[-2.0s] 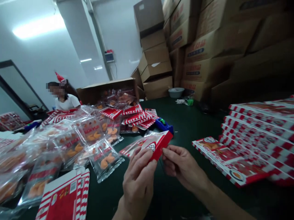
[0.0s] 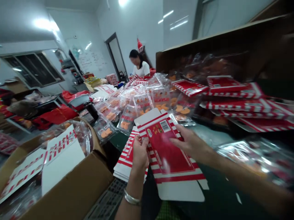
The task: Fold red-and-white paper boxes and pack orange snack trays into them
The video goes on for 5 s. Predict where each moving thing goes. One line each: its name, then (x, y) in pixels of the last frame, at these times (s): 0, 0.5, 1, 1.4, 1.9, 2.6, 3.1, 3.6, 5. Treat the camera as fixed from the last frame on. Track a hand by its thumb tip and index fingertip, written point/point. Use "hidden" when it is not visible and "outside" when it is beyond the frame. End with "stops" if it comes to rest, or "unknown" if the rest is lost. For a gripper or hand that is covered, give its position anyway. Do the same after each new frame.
red-and-white paper box: (168, 153) outside (230, 205) (249, 212) outside outside outside outside hidden
left hand: (144, 136)/(141, 134) (196, 173)/(196, 169) (178, 161)/(174, 155) (224, 187)/(202, 163) (233, 203)/(231, 188) (240, 192)/(227, 181) (241, 204)/(238, 207) (252, 217)/(241, 202) outside
right hand: (169, 140)/(165, 134) (225, 192)/(210, 170) (241, 195)/(226, 169) (261, 187)/(232, 164) outside/(260, 191) outside outside outside outside

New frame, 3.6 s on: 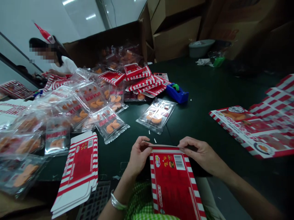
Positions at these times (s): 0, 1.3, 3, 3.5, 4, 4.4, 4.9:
red-and-white paper box: (174, 185) (181, 187) (169, 156) (167, 149) (164, 141) (162, 133) (149, 126)
left hand: (153, 148)/(149, 144) (162, 151)/(160, 145) (155, 144)/(155, 147) unknown
right hand: (180, 148)/(181, 151) (194, 154)/(189, 155) (183, 88)/(184, 87) (183, 88)/(182, 89) (182, 94)/(181, 95) (195, 83)/(196, 92) (190, 129)/(176, 138)

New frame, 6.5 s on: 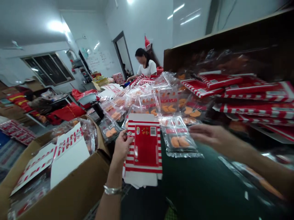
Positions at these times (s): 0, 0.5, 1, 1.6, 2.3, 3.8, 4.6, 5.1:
red-and-white paper box: (144, 147) outside outside outside outside outside outside outside
left hand: (138, 137)/(135, 132) (218, 198)/(209, 175) (188, 168)/(188, 167) outside/(219, 186) (249, 208)/(239, 182) (250, 216)/(232, 189) (249, 219)/(242, 219) outside
right hand: (188, 136)/(184, 130) (252, 206)/(244, 200) outside/(232, 184) outside/(257, 182) outside/(277, 189) outside outside outside

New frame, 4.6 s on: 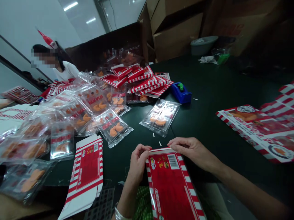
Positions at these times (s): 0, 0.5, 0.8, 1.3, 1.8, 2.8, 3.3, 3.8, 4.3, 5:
red-and-white paper box: (172, 186) (176, 182) (178, 183) (178, 178) (178, 179) hidden hidden (167, 158) (157, 121) (174, 154)
left hand: (150, 150)/(149, 152) (154, 144)/(156, 147) (154, 151)/(152, 146) (157, 150)/(151, 148) (156, 150)/(151, 145) unknown
right hand: (172, 146)/(172, 151) (174, 141)/(175, 145) (185, 150)/(180, 146) (187, 149)/(181, 144) (182, 147)/(177, 147) (186, 89)/(187, 87) (190, 87)/(189, 88) (186, 88)/(185, 90) (186, 117)/(188, 133) (193, 110)/(199, 107)

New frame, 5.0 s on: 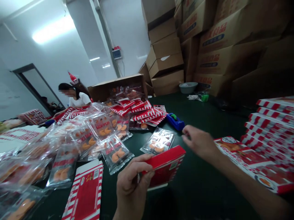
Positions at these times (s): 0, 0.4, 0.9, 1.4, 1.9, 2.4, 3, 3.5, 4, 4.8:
red-and-white paper box: (163, 167) (175, 169) (155, 153) (154, 152) (143, 152) (152, 155) (168, 209) (159, 145) (131, 102) (133, 102)
red-and-white paper box: (85, 193) (85, 193) (85, 193) (85, 193) (85, 193) (85, 193) (85, 193) (85, 193) (87, 202) (142, 174)
left hand: (149, 170)/(152, 171) (157, 171)/(160, 172) (159, 165)/(167, 164) (170, 170)/(179, 174) (162, 173)/(172, 174) (145, 176)/(144, 178) (160, 176)/(156, 171) (119, 153)/(116, 144) (84, 183)/(78, 180) (119, 174)/(109, 162)
right hand: (179, 139)/(183, 137) (165, 146)/(153, 144) (181, 151)/(183, 158) (178, 155)/(182, 164) (171, 154)/(163, 158) (157, 151)/(163, 152) (171, 190)/(164, 173) (162, 129)/(162, 132) (133, 110)/(135, 111) (135, 167)/(135, 170)

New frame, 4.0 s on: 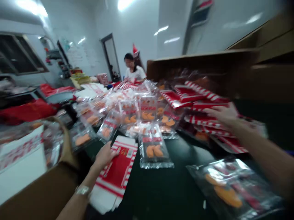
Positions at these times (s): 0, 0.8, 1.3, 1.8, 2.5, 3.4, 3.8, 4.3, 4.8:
red-and-white paper box: (117, 169) outside outside outside outside outside outside outside outside
left hand: (119, 152)/(116, 146) (158, 187)/(149, 161) (154, 170)/(157, 172) (204, 216)/(187, 187) outside/(185, 194) outside/(206, 216) outside outside outside
right hand: (205, 108)/(206, 110) (190, 210)/(186, 209) (205, 216)/(191, 201) outside/(207, 193) outside outside outside outside outside

